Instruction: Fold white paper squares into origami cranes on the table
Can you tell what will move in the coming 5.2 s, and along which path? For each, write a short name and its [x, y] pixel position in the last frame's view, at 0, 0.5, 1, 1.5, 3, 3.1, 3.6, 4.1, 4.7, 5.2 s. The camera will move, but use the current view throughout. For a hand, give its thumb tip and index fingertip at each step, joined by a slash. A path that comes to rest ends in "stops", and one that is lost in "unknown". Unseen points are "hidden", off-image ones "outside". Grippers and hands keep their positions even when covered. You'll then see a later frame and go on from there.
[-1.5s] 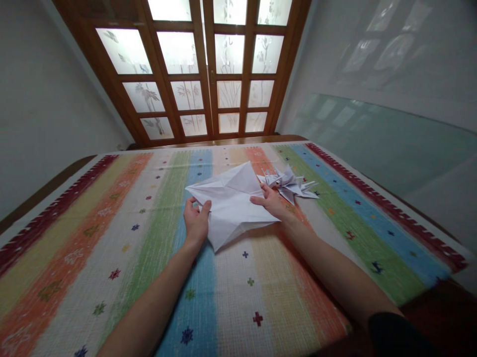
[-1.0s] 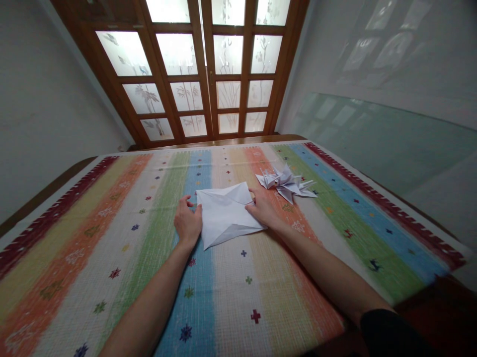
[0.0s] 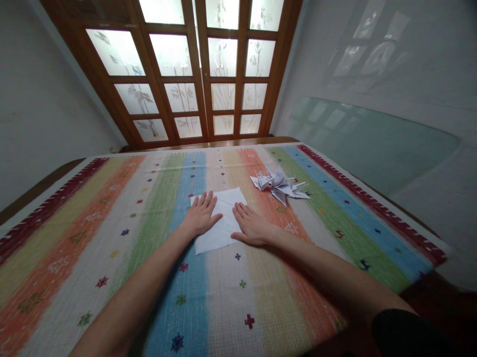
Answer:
white creased origami paper: [220, 218] [223, 216] [223, 216] [223, 216] [144, 218] [144, 218] [135, 216] stops
white origami crane paper: [263, 182] [263, 182] [263, 182] [263, 182] [259, 182] [258, 182] [256, 182] [222, 206] [224, 215] [227, 211]
left hand: [221, 215]/[216, 198] [226, 254]/[226, 222] [219, 243]/[223, 238] [223, 246]/[226, 240] [123, 240]/[134, 232] [132, 235]/[141, 225] [164, 225]/[157, 210] [221, 216]/[213, 195] [221, 213]/[216, 215] [226, 218]/[221, 220]
right hand: [229, 236]/[231, 211] [228, 212]/[232, 191] [245, 189]/[242, 187] [247, 188]/[243, 187] [253, 189]/[255, 182] [253, 190]/[255, 181] [253, 190]/[256, 181] [232, 215]/[228, 211] [223, 224]/[225, 215] [226, 220]/[234, 220]

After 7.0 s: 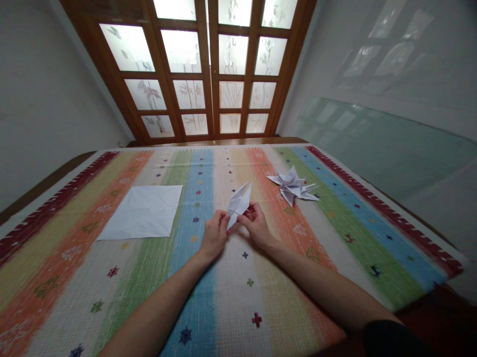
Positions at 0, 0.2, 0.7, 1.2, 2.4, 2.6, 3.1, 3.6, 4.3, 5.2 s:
white origami crane paper: [238, 204] [238, 206] [234, 212] [231, 217] [235, 221] [235, 225] [235, 227] [238, 222] [235, 218] [221, 209]
left hand: [228, 216]/[231, 220] [229, 216]/[231, 216] [236, 221]/[231, 216] [228, 215]/[224, 205] [235, 223]/[225, 223] [234, 224]/[230, 222] [235, 224]/[228, 225] [238, 227]/[230, 207] [239, 227]/[228, 203] [228, 216]/[221, 210]
right hand: [238, 216]/[243, 206] [236, 217]/[242, 207] [237, 217]/[234, 219] [233, 221]/[241, 218] [235, 222]/[237, 209] [234, 225]/[235, 217] [236, 228]/[240, 223] [238, 213]/[246, 215] [238, 213]/[246, 210] [234, 221]/[239, 219]

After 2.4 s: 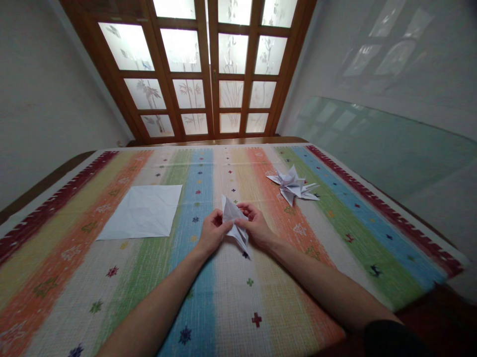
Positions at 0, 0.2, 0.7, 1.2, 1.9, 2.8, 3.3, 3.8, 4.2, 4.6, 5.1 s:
white origami crane paper: [235, 221] [235, 225] [235, 227] [238, 221] [235, 217] [221, 209] [219, 209] [216, 206] [215, 212] stops
left hand: [234, 222]/[225, 222] [234, 224]/[230, 222] [235, 224]/[228, 225] [238, 227]/[230, 207] [239, 227]/[228, 203] [227, 216]/[221, 209] [223, 213]/[215, 205] [217, 209]/[208, 205] [220, 209]/[208, 200] [222, 211]/[215, 209] [219, 208]/[211, 205]
right hand: [234, 222]/[237, 209] [234, 225]/[234, 217] [236, 228]/[239, 222] [238, 213]/[246, 215] [238, 213]/[246, 210] [234, 221]/[239, 218] [238, 217]/[241, 216] [237, 214]/[239, 214] [235, 221]/[237, 219] [231, 228]/[236, 219] [233, 223]/[237, 221]

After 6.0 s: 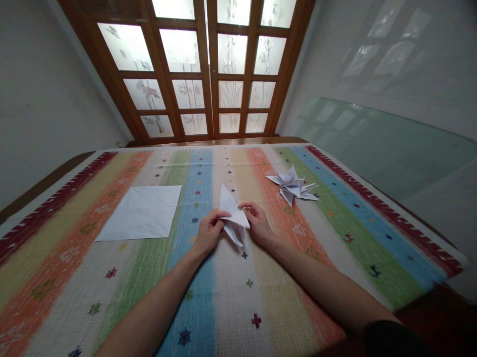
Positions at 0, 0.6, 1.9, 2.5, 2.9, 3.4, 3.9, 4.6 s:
white origami crane paper: [233, 215] [232, 211] [238, 211] [233, 217] [229, 209] [229, 212] [228, 211] [220, 216]
left hand: [226, 220]/[230, 220] [233, 222]/[226, 204] [234, 221]/[226, 205] [233, 220]/[224, 207] [225, 218]/[217, 209] [226, 215]/[221, 219] [219, 211]/[218, 214] [217, 217]/[207, 197]
right hand: [240, 212]/[241, 209] [237, 217]/[241, 204] [238, 214]/[237, 216] [238, 212]/[238, 219] [234, 218]/[241, 210] [238, 218]/[234, 219] [238, 214]/[240, 219] [232, 227]/[235, 230]

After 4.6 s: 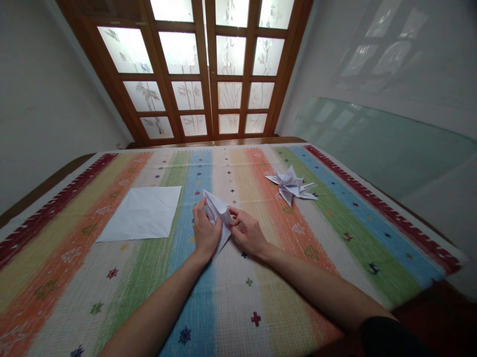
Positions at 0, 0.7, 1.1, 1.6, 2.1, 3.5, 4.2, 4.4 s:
white origami crane paper: [220, 216] [224, 213] [231, 216] [232, 216] [243, 200] [232, 224] stops
left hand: [216, 217]/[206, 197] [212, 219]/[210, 195] [218, 221]/[218, 193] [209, 220]/[222, 208] [205, 201]/[209, 210] [238, 228]/[230, 206] [223, 219]/[214, 201] [239, 252]/[241, 226]
right hand: [231, 227]/[235, 229] [253, 204]/[256, 196] [239, 223]/[235, 226] [258, 227]/[245, 231] [266, 191]/[261, 194] [233, 218]/[233, 199] [264, 286]/[249, 243] [264, 285]/[251, 245]

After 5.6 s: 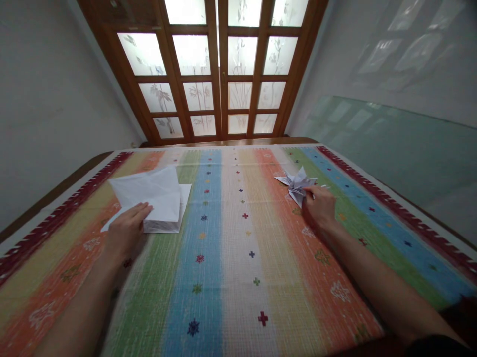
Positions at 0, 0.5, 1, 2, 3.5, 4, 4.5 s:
white origami crane paper: [150, 194] [156, 208] stops
white origami crane: [299, 181] [269, 188] [238, 205] [241, 209] [255, 201] [259, 199] [245, 219]
left hand: [141, 221]/[154, 209] [187, 211]/[187, 197] [244, 211]/[244, 207] [247, 219]/[241, 205] [248, 225]/[244, 214] [254, 233]/[250, 230] [252, 226]/[239, 201]
right hand: [306, 191]/[299, 192] [281, 192]/[280, 191] [246, 211]/[252, 193] [245, 214]/[247, 207] [255, 204]/[260, 204] [260, 199]/[263, 200] [246, 217]/[249, 217]

